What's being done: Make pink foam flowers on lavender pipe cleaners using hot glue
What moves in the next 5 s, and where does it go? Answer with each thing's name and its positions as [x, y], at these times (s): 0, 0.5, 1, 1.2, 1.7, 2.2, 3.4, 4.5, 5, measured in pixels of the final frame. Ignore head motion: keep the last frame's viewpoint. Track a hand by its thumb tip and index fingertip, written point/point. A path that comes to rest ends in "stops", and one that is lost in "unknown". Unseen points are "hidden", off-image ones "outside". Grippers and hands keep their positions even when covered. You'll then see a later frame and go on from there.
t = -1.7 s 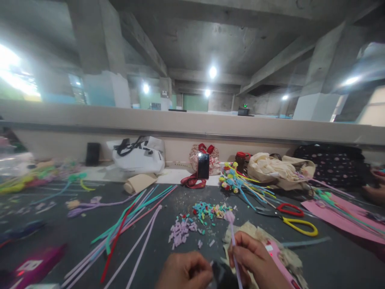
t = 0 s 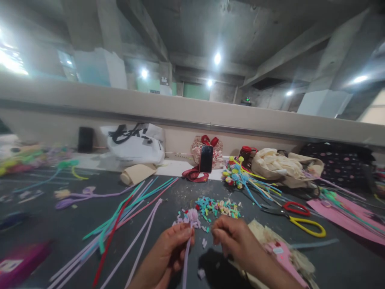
lavender pipe cleaner flower: [188, 245] [205, 235] [197, 236] [194, 236] [198, 245] [198, 254] [187, 249] [182, 245] [178, 241]
left hand: [193, 230]/[193, 237] [207, 227]/[203, 235] unknown
right hand: [215, 232]/[217, 244] [219, 241]/[219, 246] [221, 241]/[219, 244] [221, 238]/[218, 244] [228, 231]/[224, 232] [232, 228]/[227, 230] [210, 239]/[204, 241] [231, 188]/[224, 181] [262, 184]/[262, 187]

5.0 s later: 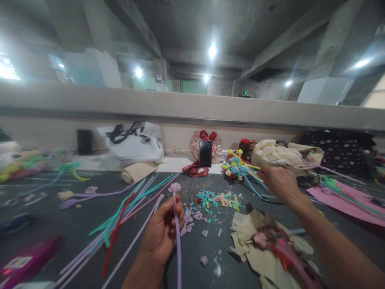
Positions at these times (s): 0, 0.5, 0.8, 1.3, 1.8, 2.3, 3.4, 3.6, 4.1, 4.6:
lavender pipe cleaner flower: [178, 231] [182, 239] [184, 240] [185, 240] [187, 238] [195, 230] [205, 226] stops
left hand: [176, 200]/[179, 200] [181, 202]/[183, 203] [182, 202]/[185, 203] [184, 203]/[187, 204] [187, 204]/[189, 205] [198, 207]/[200, 213] [205, 210]/[206, 219] [208, 213]/[209, 222] [205, 212]/[206, 227] [206, 213]/[205, 227]
right hand: [260, 174]/[261, 177] [221, 207]/[216, 211] [211, 218]/[201, 219] [208, 224]/[205, 228] [209, 227]/[205, 229] [211, 220]/[209, 215] [212, 215]/[210, 207] [209, 216]/[210, 215] [212, 213]/[211, 214] [208, 216]/[210, 220]

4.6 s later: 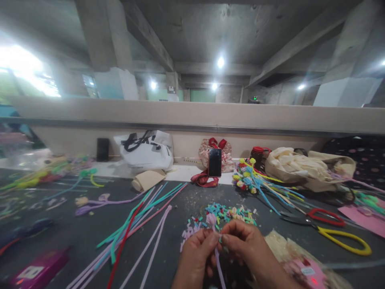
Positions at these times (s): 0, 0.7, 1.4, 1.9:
lavender pipe cleaner flower: [216, 250] [218, 250] [221, 254] [218, 259]
left hand: [218, 232]/[217, 249] [219, 232]/[219, 251] [224, 236]/[222, 255] [220, 234]/[220, 246]
right hand: [220, 237]/[222, 242] [222, 237]/[225, 244] [225, 243]/[227, 249] [288, 232]/[288, 235]

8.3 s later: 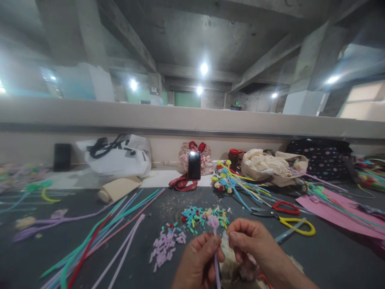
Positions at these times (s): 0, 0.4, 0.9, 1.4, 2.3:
lavender pipe cleaner flower: [216, 252] [218, 252] [222, 258] [224, 262] [223, 265]
left hand: [218, 237]/[219, 256] [224, 243]/[222, 257] [223, 247]/[226, 259] [227, 252]/[231, 264] [228, 251]/[231, 265]
right hand: [227, 235]/[230, 243] [224, 245]/[228, 251] [237, 233]/[239, 241] [231, 238]/[234, 245] [234, 238]/[232, 246]

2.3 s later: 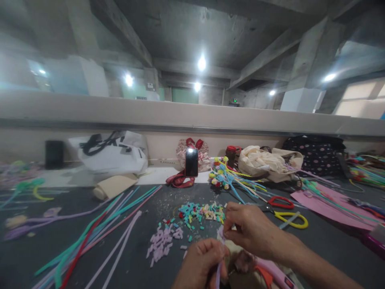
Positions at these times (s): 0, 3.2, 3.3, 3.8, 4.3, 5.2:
lavender pipe cleaner flower: [220, 258] [225, 254] [223, 253] [217, 247] [221, 248] [236, 267]
left hand: [224, 245]/[227, 258] [225, 249]/[227, 267] [222, 245]/[226, 261] [220, 239]/[220, 251] [226, 244]/[223, 251] [241, 270]/[238, 282]
right hand: [230, 233]/[228, 240] [235, 259]/[220, 227] [238, 250]/[224, 220] [219, 241]/[220, 241] [243, 228]/[235, 217] [248, 272]/[232, 248]

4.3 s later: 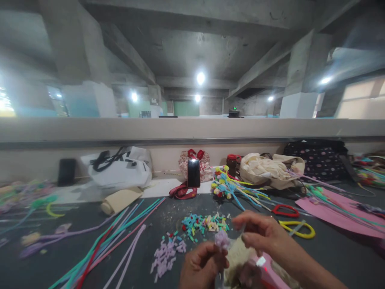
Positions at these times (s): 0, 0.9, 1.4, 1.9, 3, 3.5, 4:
lavender pipe cleaner flower: [221, 258] [234, 277] [232, 272] [231, 275] [188, 247] [123, 273] outside
left hand: [226, 254]/[224, 262] [239, 280]/outside [234, 272]/[233, 281] [238, 273]/[237, 283] [187, 242]/[190, 253] [120, 258]/[131, 268] outside
right hand: [242, 237]/[234, 226] [245, 280]/[229, 257] [243, 263]/[223, 238] [233, 264]/[226, 259] [196, 239]/[205, 247] unknown

